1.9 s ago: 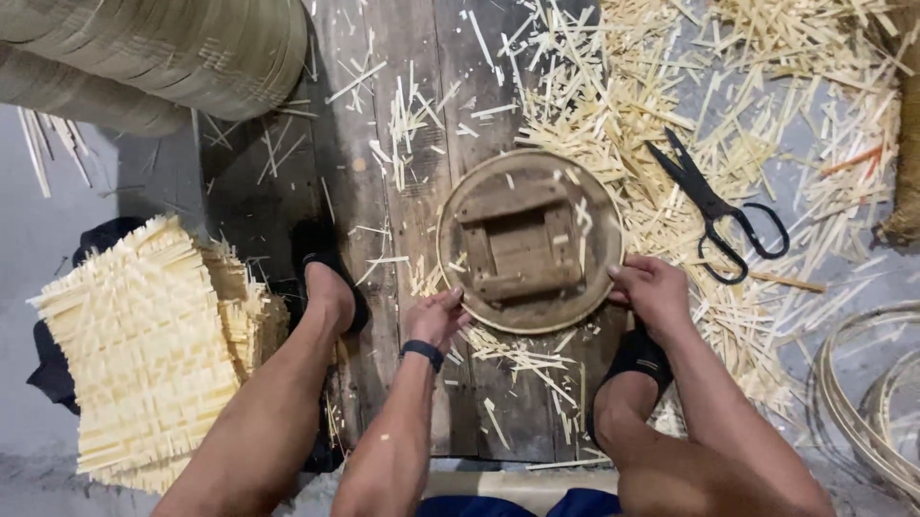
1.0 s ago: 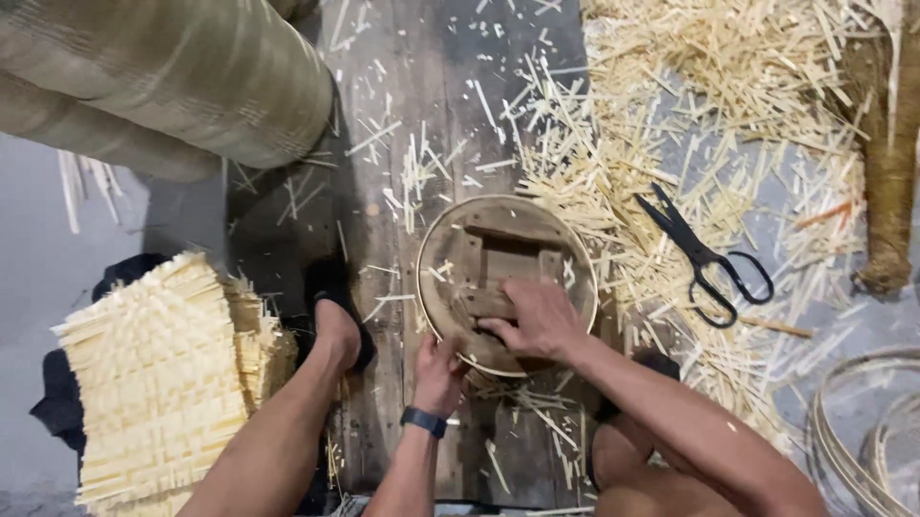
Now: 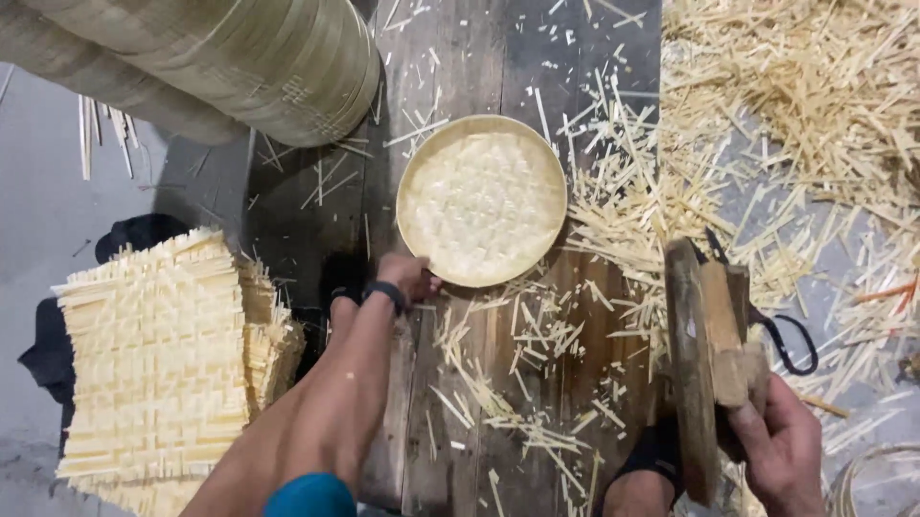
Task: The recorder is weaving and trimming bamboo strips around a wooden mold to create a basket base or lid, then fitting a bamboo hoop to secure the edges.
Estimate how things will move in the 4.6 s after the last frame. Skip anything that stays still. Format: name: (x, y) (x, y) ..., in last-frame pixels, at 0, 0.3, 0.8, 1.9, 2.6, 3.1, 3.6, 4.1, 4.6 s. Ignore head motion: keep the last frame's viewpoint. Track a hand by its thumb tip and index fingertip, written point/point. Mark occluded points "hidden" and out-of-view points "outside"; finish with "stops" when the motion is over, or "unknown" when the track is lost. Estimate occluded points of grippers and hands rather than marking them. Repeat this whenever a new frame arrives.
round wooden mold: (707, 366) (734, 370) (644, 335) hidden hidden (538, 299) hidden hidden hidden
round woven bamboo tray: (482, 201) (497, 112) (476, 53) stops
woven bamboo mat: (155, 356) (155, 356) (155, 356) (500, 251) (570, 296) (616, 329) (556, 304) (528, 283) (556, 308)
left hand: (424, 254)/(419, 260) (472, 189)/(473, 185) (404, 252)/(379, 212) (486, 372)/(492, 366) (478, 302)/(467, 301) (571, 392)/(571, 384) (478, 305)/(462, 303) (459, 301)/(447, 303) (624, 318)/(631, 256)
right hand: (740, 403)/(739, 370) (766, 412)/(765, 371) (723, 327)/(669, 313) (721, 299)/(639, 306) (563, 358)/(576, 304) (562, 365)/(561, 322) (616, 371)/(633, 318) outside outside

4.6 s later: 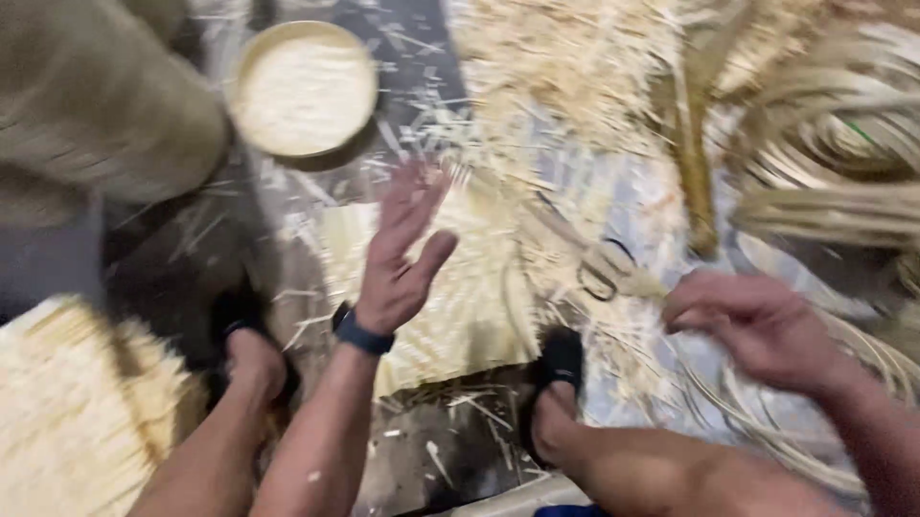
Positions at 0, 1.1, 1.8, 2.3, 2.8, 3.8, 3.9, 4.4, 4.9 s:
thin bamboo hoop: (632, 287) (501, 450) (495, 418) (417, 266) (414, 234) (377, 195) (399, 212) (421, 289) (423, 285)
left hand: (451, 234)/(438, 184) (386, 348)/(434, 400) (397, 315)/(429, 377) (240, 240)/(277, 247) (264, 233)/(288, 258) (255, 259)/(278, 280) (254, 254)/(282, 255) (335, 307)/(327, 300) (340, 304)/(334, 307)
right hand: (681, 330)/(670, 319) (443, 391)/(452, 357) (434, 377)/(458, 343) (537, 170)/(509, 192) (538, 175)/(517, 161) (517, 197)/(504, 168) (524, 195)/(515, 168) (498, 261)/(497, 241) (495, 263)/(502, 254)

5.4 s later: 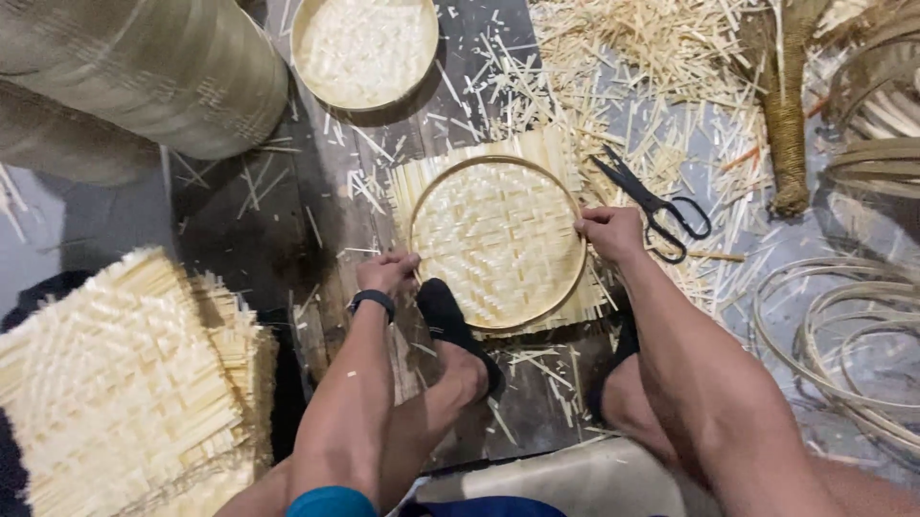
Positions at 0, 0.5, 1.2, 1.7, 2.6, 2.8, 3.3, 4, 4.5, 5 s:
round wooden mold: hidden hidden hidden hidden hidden hidden (480, 240) (484, 236) (480, 233) (517, 212)
woven bamboo mat: (496, 237) (496, 237) (492, 237) (494, 242) (473, 243) (481, 207) (480, 240) (484, 240) (480, 237) (520, 213)
thin bamboo hoop: (497, 244) (492, 246) (492, 239) (494, 242) (473, 246) (481, 210) (481, 241) (484, 238) (480, 234) (517, 212)
black scissors: (651, 204) (651, 204) (651, 204) (651, 204) (651, 204) (651, 204) (651, 204) (651, 204) (633, 207) (643, 264)
left hand: (414, 256)/(410, 259) (416, 248)/(402, 239) (470, 155)/(473, 161) (455, 165)/(448, 190) (375, 235)/(385, 235) (363, 218)/(384, 228) (374, 221)/(390, 218) (505, 251)/(485, 269) (493, 252)/(478, 267) (531, 233)/(504, 247)
right hand: (577, 224)/(582, 217) (559, 221)/(567, 197) (496, 155)/(491, 153) (537, 160)/(542, 189) (565, 194)/(558, 215) (593, 177)/(570, 198) (574, 206)/(560, 219) (461, 200)/(456, 167) (627, 207)/(642, 193) (655, 293)/(675, 267)

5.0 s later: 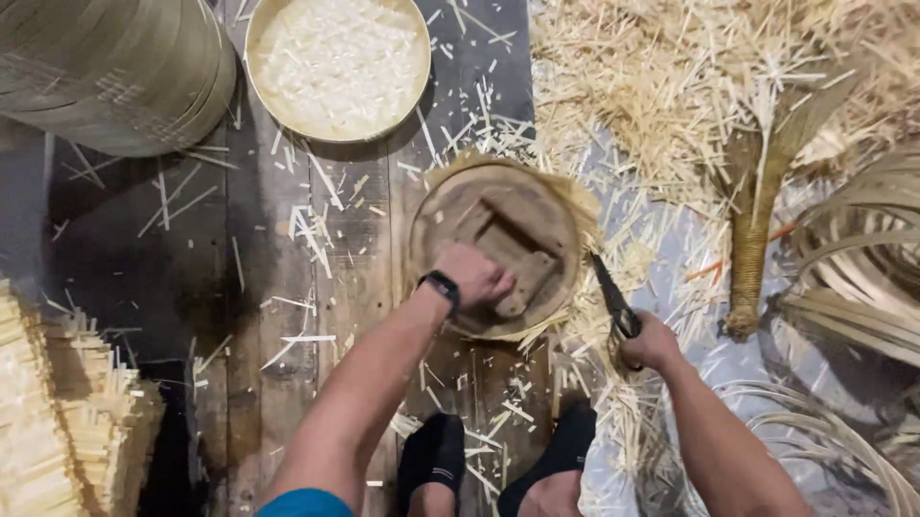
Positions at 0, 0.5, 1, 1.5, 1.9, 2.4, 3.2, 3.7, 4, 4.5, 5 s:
round wooden mold: (494, 250) (440, 279) (458, 284) (467, 290) (466, 284) (457, 283) (461, 296) (450, 294) (453, 287) stops
woven bamboo mat: (497, 250) (443, 281) (459, 284) (467, 293) (466, 286) (457, 285) (461, 298) (449, 294) (453, 289) stops
thin bamboo hoop: (494, 250) (441, 281) (458, 284) (467, 292) (466, 286) (457, 285) (461, 297) (449, 294) (453, 289) stops
black scissors: (618, 309) (592, 268) (589, 276) (590, 258) (589, 253) (579, 241) (564, 253) (557, 234) (574, 237) (559, 243) (572, 258)
left hand: (508, 278)/(474, 289) (512, 283)/(455, 232) (512, 319)/(491, 244) (503, 342)/(516, 268) (522, 330)/(468, 260) (521, 313)/(470, 258) (405, 215)/(395, 231) (502, 322)/(430, 275) (482, 341)/(458, 319) (485, 336)/(483, 293) (534, 316)/(478, 248)
right hand: (626, 341)/(650, 315) (594, 293)/(630, 291) (591, 291)/(620, 299) (598, 276)/(632, 277) (615, 267)/(633, 271) (596, 252)/(616, 260) (575, 282)/(604, 267) (575, 253)/(598, 227) (601, 245)/(622, 255) (577, 261)/(605, 261) (586, 290)/(609, 278)

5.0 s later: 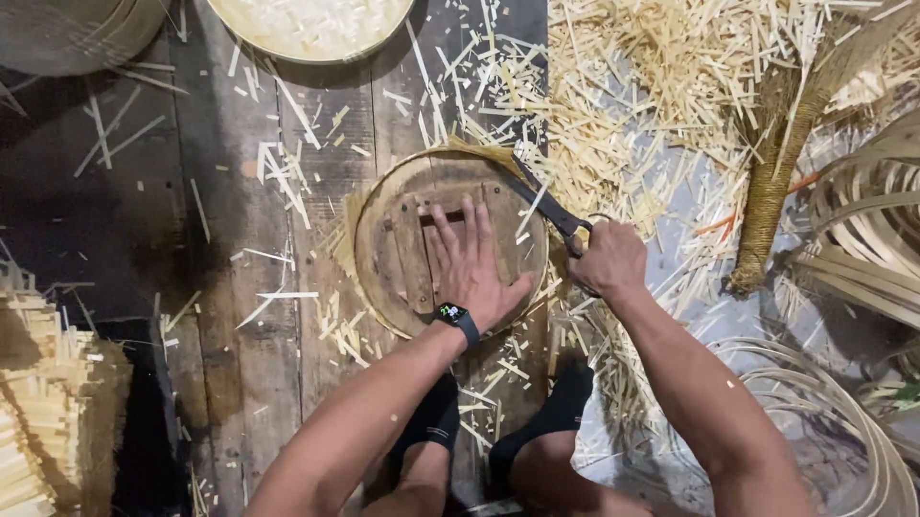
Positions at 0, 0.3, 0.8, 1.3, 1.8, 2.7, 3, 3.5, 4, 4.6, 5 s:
black scissors: (561, 218) (586, 231) (583, 226) (582, 220) (589, 218) (570, 206) (565, 201) (571, 200) (637, 187) (628, 189) (628, 189)
left hand: (529, 278)/(477, 201) (523, 302)/(501, 211) (507, 314)/(506, 221) (476, 333)/(513, 245) (530, 262)/(470, 211) (502, 312)/(497, 239) (485, 327)/(499, 252) (459, 332)/(492, 270) (488, 296)/(492, 274) (498, 182)/(481, 160) (430, 148)/(414, 159)
right hand: (576, 252)/(599, 241) (603, 261)/(625, 264) (596, 242)/(618, 245) (606, 236)/(628, 244) (605, 246)/(632, 250) (597, 243)/(615, 238) (591, 226)/(614, 219) (599, 232)/(623, 222) (640, 232)/(655, 237) (550, 249)/(552, 251) (540, 275)/(540, 282)

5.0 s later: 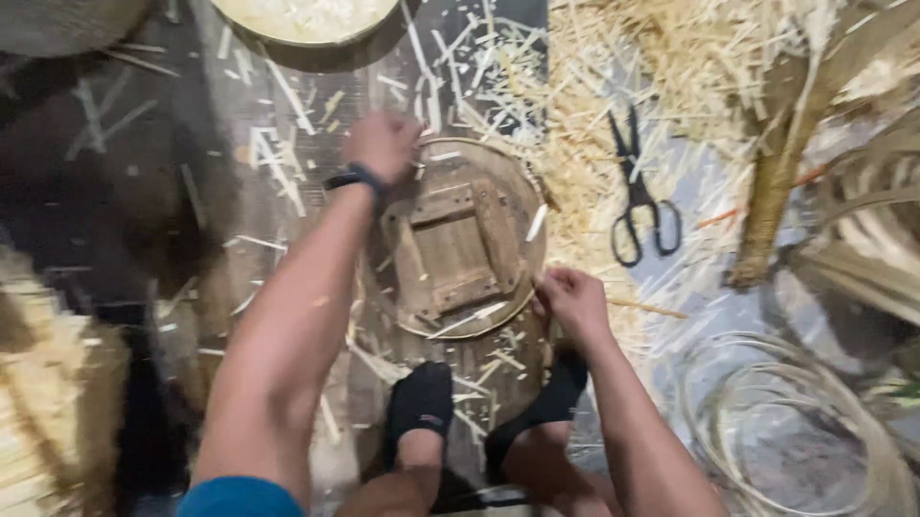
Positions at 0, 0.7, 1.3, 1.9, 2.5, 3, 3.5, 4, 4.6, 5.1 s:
round wooden mold: (453, 238) (453, 240) (441, 217) (555, 338) (461, 280) (450, 285) (451, 271) (448, 262) (427, 235) (427, 235)
woven bamboo mat: (453, 240) (451, 243) (430, 247) (369, 142) (406, 222) (424, 194) outside outside stops
thin bamboo hoop: (453, 240) (451, 243) (430, 247) (369, 142) (406, 222) (424, 194) outside outside stops
woven bamboo mat: (22, 416) (22, 416) (22, 416) (22, 416) (22, 416) (22, 416) (22, 416) (22, 416) outside hidden
left hand: (429, 146)/(413, 157) (383, 300)/(369, 287) (379, 276)/(352, 265) (255, 126)/(269, 138) (336, 109)/(329, 131) (417, 318)/(425, 284) (322, 55)/(329, 46) (212, 171)/(149, 99) outside (176, 435)/(120, 381)
right hand: (538, 278)/(539, 284) (520, 304)/(520, 306) (448, 255)/(494, 210) (578, 282)/(547, 245) (521, 320)/(493, 305) (470, 346)/(444, 358) (477, 349)/(449, 375) (477, 346)/(446, 367) (447, 319)/(420, 331) (501, 306)/(479, 317)

